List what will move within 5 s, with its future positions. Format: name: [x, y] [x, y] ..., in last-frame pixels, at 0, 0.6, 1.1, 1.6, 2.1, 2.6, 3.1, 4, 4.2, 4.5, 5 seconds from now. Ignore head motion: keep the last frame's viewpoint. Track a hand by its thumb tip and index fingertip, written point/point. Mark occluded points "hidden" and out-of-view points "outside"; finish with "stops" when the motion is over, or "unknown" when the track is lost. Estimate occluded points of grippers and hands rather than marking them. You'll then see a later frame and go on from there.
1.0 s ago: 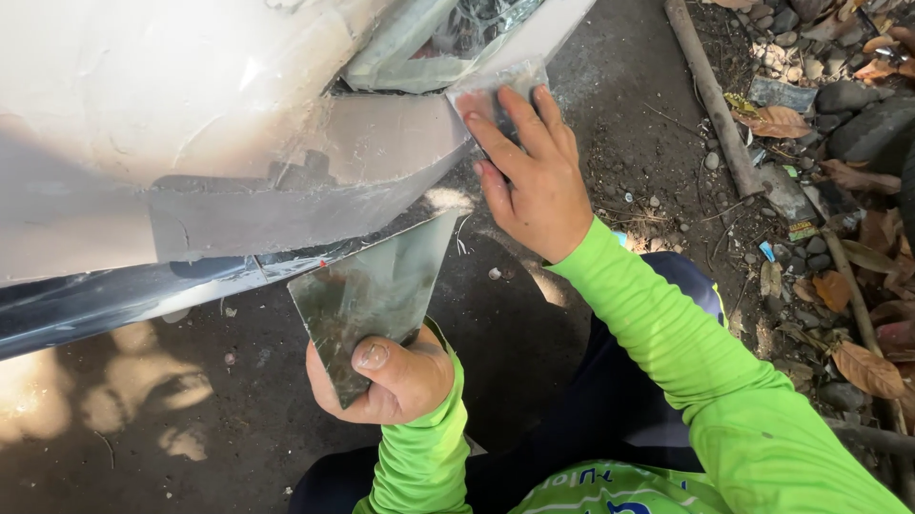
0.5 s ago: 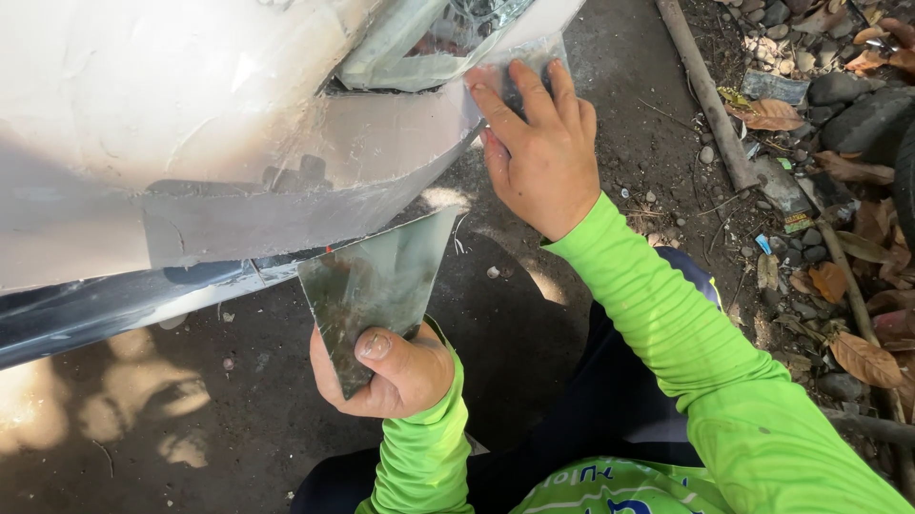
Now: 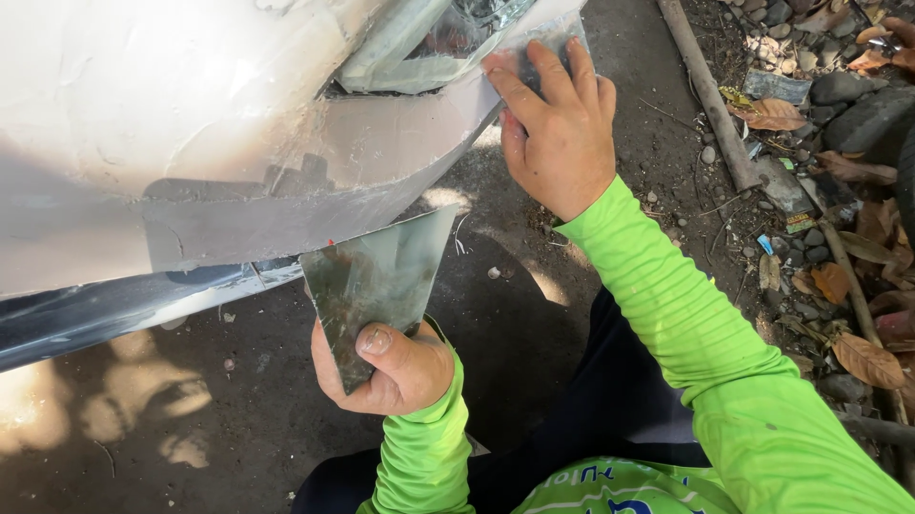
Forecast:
left hand: [371, 326]/[328, 303] [343, 328]/[291, 309] [349, 324]/[300, 303] [464, 245]/[462, 208] [498, 253]/[477, 222] [433, 290]/[386, 271] [436, 294]/[389, 276] [421, 304]/[373, 280] [484, 245]/[465, 212] [510, 240]/[504, 204] [473, 266]/[427, 245]
right hand: [513, 121]/[494, 70] [479, 140]/[493, 75] [474, 175]/[472, 109] [628, 289]/[591, 255] [596, 258]/[562, 235] [639, 64]/[648, 27] [624, 96]/[650, 44] [510, 214]/[522, 148] [600, 240]/[599, 184] [643, 257]/[602, 220] [650, 102]/[656, 36]

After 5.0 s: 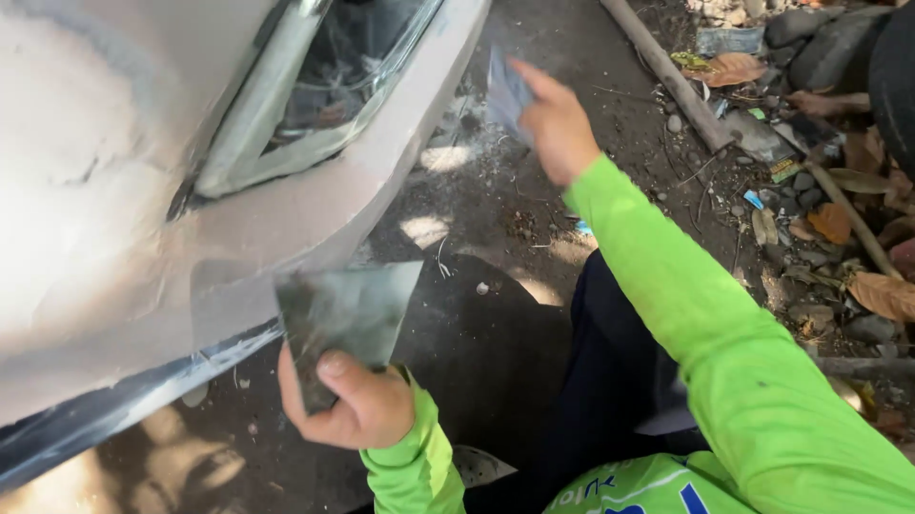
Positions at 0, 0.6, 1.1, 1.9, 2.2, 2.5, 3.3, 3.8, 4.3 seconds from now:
left hand: [337, 353]/[298, 342] [311, 339]/[267, 331] [305, 355]/[264, 349] [412, 275]/[392, 250] [429, 277]/[410, 251] [354, 337]/[311, 334] [273, 374]/[225, 371] [346, 335]/[314, 316] [504, 192]/[494, 167]
right hand: [520, 123]/[505, 64] [507, 140]/[493, 93] [506, 94]/[509, 34] [556, 257]/[510, 235] [531, 262]/[486, 248] [529, 115]/[522, 62] [502, 110]/[508, 45] [456, 251]/[438, 195] [581, 207]/[537, 186]

